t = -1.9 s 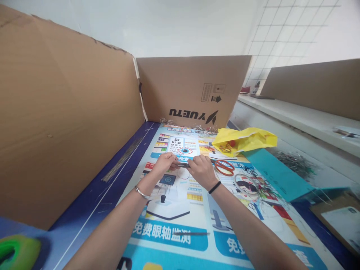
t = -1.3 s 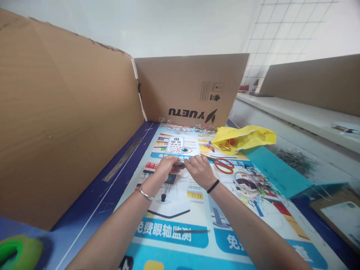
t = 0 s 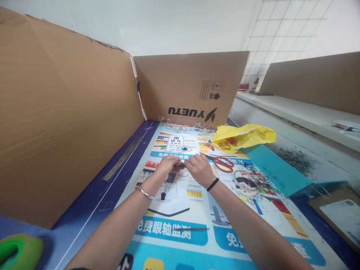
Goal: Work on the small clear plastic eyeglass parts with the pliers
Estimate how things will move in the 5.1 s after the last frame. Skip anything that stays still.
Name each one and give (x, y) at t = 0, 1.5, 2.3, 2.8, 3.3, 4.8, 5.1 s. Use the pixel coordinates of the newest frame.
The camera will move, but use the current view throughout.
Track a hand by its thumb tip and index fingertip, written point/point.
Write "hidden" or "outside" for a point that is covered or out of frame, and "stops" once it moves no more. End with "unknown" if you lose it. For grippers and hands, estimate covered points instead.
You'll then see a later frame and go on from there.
small dark pliers: (182, 165) (188, 162) (189, 162) (189, 162) (184, 160) (183, 166) (183, 166)
small clear plastic eyeglass part: hidden hidden hidden (180, 174) (179, 156) (174, 166) (174, 167)

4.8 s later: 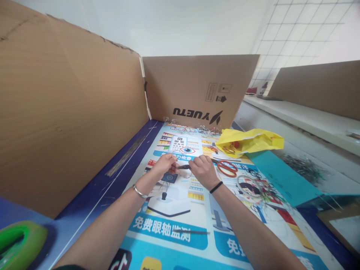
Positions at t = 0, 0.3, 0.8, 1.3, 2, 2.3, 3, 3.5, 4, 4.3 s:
right hand: (192, 165)/(191, 165) (192, 165)/(191, 165) (191, 168)/(192, 169) (190, 169)/(192, 170) (188, 166)/(189, 167) (189, 166)/(189, 167) (188, 167)/(188, 168) (188, 167)/(188, 168) (188, 168)/(189, 171) (188, 171)/(189, 173)

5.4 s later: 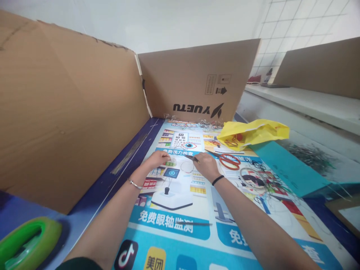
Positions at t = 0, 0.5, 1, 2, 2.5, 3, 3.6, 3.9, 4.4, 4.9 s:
small dark pliers: (192, 158) (194, 157) (194, 158) (192, 159) (195, 157) (196, 154) (192, 160) (187, 162) (184, 165) (184, 164)
small clear plastic eyeglass part: hidden hidden hidden hidden (175, 178) (170, 170) (174, 158) (176, 161) (175, 164) (175, 165)
left hand: (170, 159)/(170, 161) (167, 161)/(167, 162) (167, 177)/(166, 177) (169, 176)/(171, 177) (173, 178)/(176, 180) (170, 173)/(170, 174) (174, 154)/(171, 156) (175, 156)/(172, 157) (176, 158)/(173, 159) (176, 158)/(173, 159)

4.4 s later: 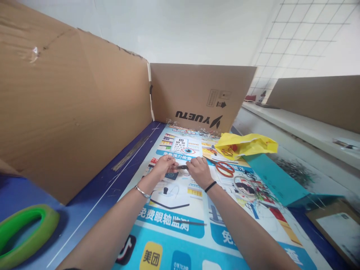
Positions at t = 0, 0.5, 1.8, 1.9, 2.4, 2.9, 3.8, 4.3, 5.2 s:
small dark pliers: (184, 167) (184, 167) (184, 166) (182, 168) (179, 169) (179, 169) (180, 170) (182, 172) (193, 160)
left hand: (177, 160)/(174, 160) (177, 160)/(174, 161) (177, 159)/(175, 160) (177, 160)/(175, 161) (180, 162)/(176, 164) (180, 163)/(177, 164) (178, 163)/(177, 164) (180, 165)/(180, 166) (171, 164)/(171, 164)
right hand: (188, 165)/(189, 166) (189, 165)/(189, 166) (187, 167)/(189, 168) (187, 167)/(188, 168) (185, 168)/(185, 168) (185, 168)/(185, 169) (185, 171)/(185, 173) (183, 175)/(187, 176) (196, 163)/(195, 163)

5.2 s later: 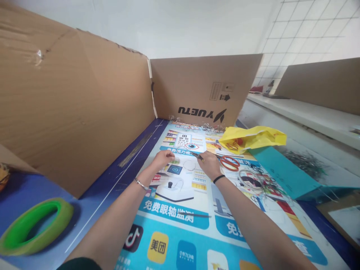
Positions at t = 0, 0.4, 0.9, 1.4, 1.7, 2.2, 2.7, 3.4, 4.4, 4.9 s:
small dark pliers: (197, 155) (196, 156) (196, 157) (196, 156) (196, 157) (196, 156) (193, 158) (191, 160) (188, 161) (188, 162)
small clear plastic eyeglass part: hidden hidden hidden hidden (183, 174) (183, 157) (180, 156) (183, 159) (180, 161) (179, 163)
left hand: (174, 159)/(174, 159) (178, 160)/(178, 161) (177, 178)/(177, 178) (179, 182)/(179, 182) (177, 180)/(178, 181) (180, 162)/(183, 160) (180, 158)/(179, 159) (183, 158)/(180, 160) (180, 156)/(178, 158) (181, 156)/(177, 159)
right hand: (200, 158)/(199, 158) (198, 158)/(199, 159) (198, 158)/(199, 159) (198, 159)/(198, 160) (198, 159)/(198, 160) (198, 159)/(197, 159) (196, 160)/(195, 159) (196, 159)/(195, 160) (192, 160)/(192, 160) (193, 160)/(192, 160)

